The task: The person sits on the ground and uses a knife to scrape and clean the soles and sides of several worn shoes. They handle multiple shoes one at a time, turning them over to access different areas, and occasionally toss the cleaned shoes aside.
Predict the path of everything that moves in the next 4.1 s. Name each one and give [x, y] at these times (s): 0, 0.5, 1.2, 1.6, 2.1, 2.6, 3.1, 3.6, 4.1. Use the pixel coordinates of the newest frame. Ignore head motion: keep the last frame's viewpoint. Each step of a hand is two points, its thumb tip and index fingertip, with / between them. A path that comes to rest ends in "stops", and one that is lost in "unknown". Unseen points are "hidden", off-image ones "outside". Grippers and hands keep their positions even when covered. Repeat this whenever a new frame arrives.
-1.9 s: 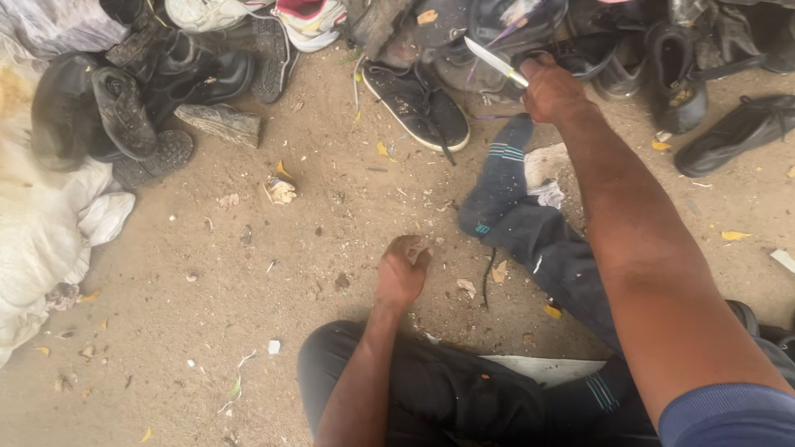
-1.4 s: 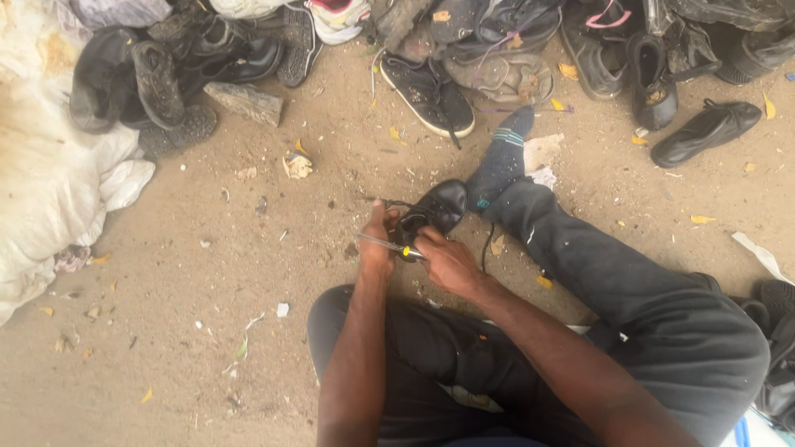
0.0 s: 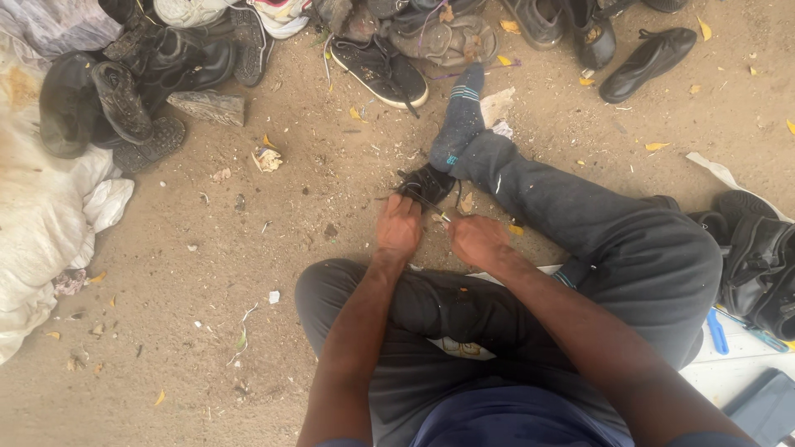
knife with yellow handle: [441, 217] [436, 216] [439, 226] [439, 223] [433, 221] [442, 241] [456, 257] [452, 256] [456, 248]
black leather lace-up shoe: [424, 190] [425, 186] [424, 186] [425, 184] [427, 185] [444, 191] [451, 198] [456, 203] [459, 205]
left hand: [419, 216]/[418, 210] [419, 213]/[416, 209] [413, 204]/[413, 199] [418, 203]/[416, 197] [422, 205]/[420, 200] [442, 212]/[441, 206] [457, 218]/[457, 211] [454, 220]/[454, 212] [446, 233]/[450, 225]
right hand: [449, 227]/[452, 220] [442, 229]/[448, 224] [449, 245]/[455, 242] [443, 233]/[445, 231] [434, 230]/[430, 228] [438, 252]/[433, 258] [449, 267]/[447, 269] [442, 260]/[440, 262] [456, 258]/[448, 255]

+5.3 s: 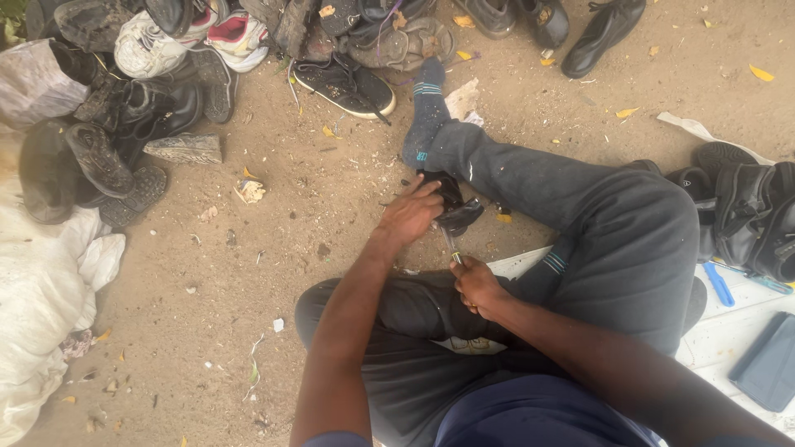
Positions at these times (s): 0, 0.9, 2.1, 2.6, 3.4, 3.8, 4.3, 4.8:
knife with yellow handle: [453, 251] [440, 209] [438, 217] [438, 241] [446, 252] [436, 259] [426, 265] [419, 253]
black leather lace-up shoe: [448, 202] [417, 203] [417, 208] [419, 212] [424, 212] [425, 207] stops
left hand: [425, 214]/[438, 212] [416, 184]/[420, 182] [413, 185]/[410, 184] [421, 191]/[410, 184] [432, 184]/[415, 184] [413, 174]/[414, 183] [392, 172]/[402, 178] [384, 180]/[400, 180]
right hand: [453, 263]/[451, 271] [446, 221]/[451, 229] [443, 226]/[448, 224] [444, 251]/[450, 253] [450, 264]/[456, 265] [434, 271]/[441, 269] [420, 281]/[427, 284] [407, 274]/[411, 268]

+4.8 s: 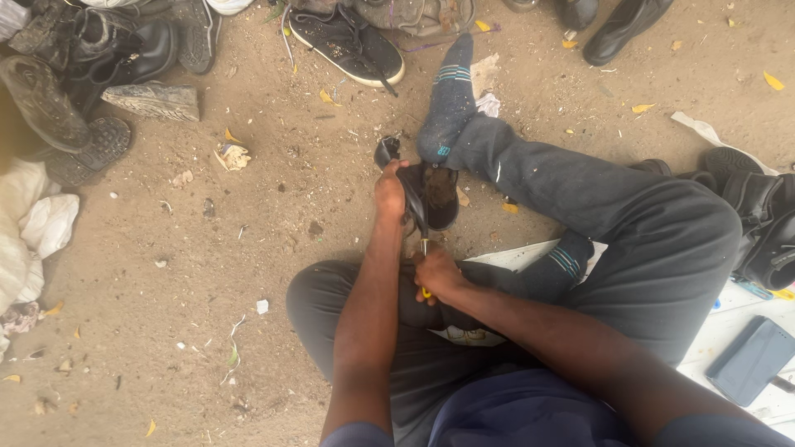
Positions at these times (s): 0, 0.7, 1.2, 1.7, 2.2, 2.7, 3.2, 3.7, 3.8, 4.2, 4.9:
knife with yellow handle: [425, 247] [417, 162] [438, 193] [457, 256] [462, 217] [453, 205] [458, 224] [471, 224] [471, 207] [472, 195] [434, 219]
black leather shoe upper: hidden hidden hidden [369, 219] [405, 158] [409, 162] [319, 206] hidden hidden hidden hidden
left hand: [392, 165]/[408, 166] [405, 181]/[398, 184] [402, 187]/[399, 188] [382, 222]/[376, 217] [422, 181]/[392, 163] [424, 197]/[398, 171] [331, 225]/[315, 221] [513, 85]/[513, 75] [424, 168]/[424, 166] [412, 213]/[414, 215] [361, 57]/[346, 54]
right hand: [412, 269]/[414, 262] [429, 177]/[430, 164] [441, 215]/[436, 198] [478, 264]/[465, 257] [476, 230]/[469, 215] [472, 219]/[461, 203] [476, 241]/[470, 225] [484, 240]/[479, 226] [485, 228]/[480, 216] [486, 216]/[481, 195] [449, 234]/[446, 222]

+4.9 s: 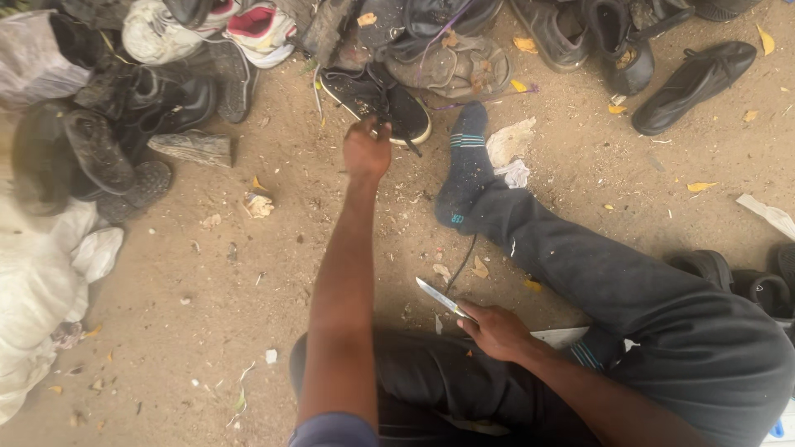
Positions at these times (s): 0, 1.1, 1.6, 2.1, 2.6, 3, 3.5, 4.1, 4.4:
knife with yellow handle: [446, 302] [480, 287] [481, 285] [472, 291] [465, 313] [445, 331] [441, 328] [429, 303] [443, 329]
black canvas sneaker with white sole: [376, 103] [368, 276] [366, 287] [384, 264] [405, 265] [408, 276] [405, 275] [410, 266] [413, 269]
left hand: [388, 126]/[374, 120] [401, 260]/[396, 265] [385, 310]/[372, 305] [416, 281]/[408, 273] [413, 295]/[392, 281] [414, 315]/[410, 309] [414, 313]/[409, 316] [414, 305]/[410, 306] [418, 307]/[416, 307]
right hand: [460, 323]/[459, 306] [489, 314]/[491, 290] [487, 314]/[489, 287] [480, 328]/[483, 297] [477, 340]/[478, 313] [467, 356]/[461, 328] [464, 354]/[460, 331] [440, 320]/[441, 316] [449, 346]/[452, 345]

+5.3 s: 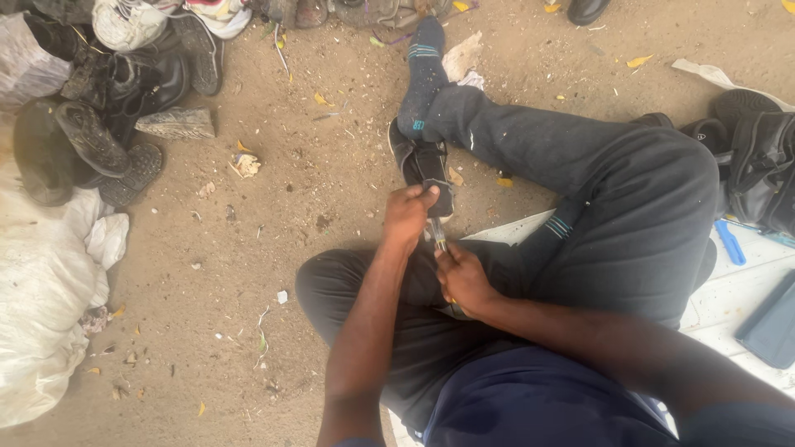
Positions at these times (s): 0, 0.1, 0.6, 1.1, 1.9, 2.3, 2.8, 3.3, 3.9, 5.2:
knife with yellow handle: [439, 238] [438, 232] [442, 234] [457, 198] [441, 190] [446, 176] [433, 164] [425, 199] [416, 221] hidden
black canvas sneaker with white sole: [422, 168] [429, 171] [410, 181] [373, 206] [375, 203] [370, 196] [364, 195] [372, 194] [379, 187] [402, 184]
left hand: [438, 188]/[445, 194] [446, 193]/[449, 193] [407, 224]/[403, 211] [429, 183]/[413, 170] [415, 165]/[414, 166] [416, 163]/[413, 150] [409, 162]/[409, 151] [388, 159]/[386, 154] [358, 160]/[356, 156] [410, 177]/[411, 175]
right hand: [438, 254]/[433, 257] [443, 238]/[435, 240] [451, 250]/[449, 258] [462, 219]/[465, 226] [446, 207]/[453, 212] [455, 189]/[458, 181] [445, 176]/[445, 173] [430, 212]/[431, 210] [416, 234]/[418, 234] [423, 193]/[431, 190]

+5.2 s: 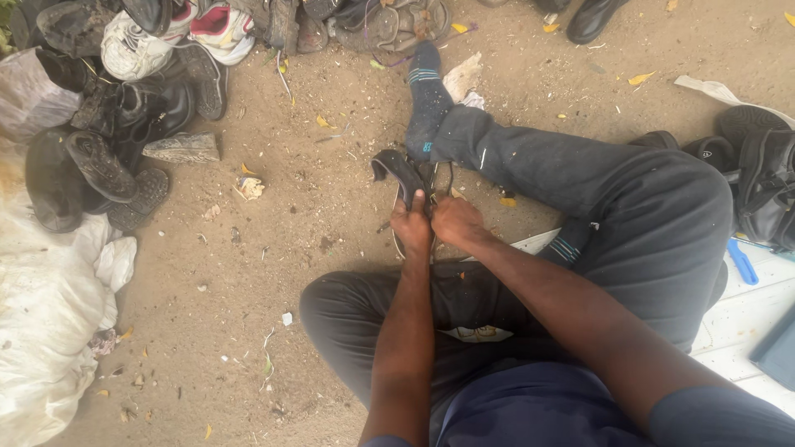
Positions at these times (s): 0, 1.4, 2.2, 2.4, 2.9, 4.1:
knife with yellow handle: hidden [449, 234] [478, 252] [478, 245] [475, 265] [461, 271]
black canvas sneaker with white sole: [411, 199] [422, 200] [442, 199] [445, 197] [453, 199] [439, 214]
left hand: [419, 191]/[421, 190] [417, 189]/[401, 196] [458, 203]/[453, 218] [457, 200]/[456, 224] [449, 199]/[452, 209] [419, 187]/[389, 167]
right hand: [433, 207]/[441, 204] [454, 248]/[458, 242] [485, 271]/[488, 265] [480, 260]/[485, 253] [473, 280]/[468, 282] [471, 281]/[468, 259]

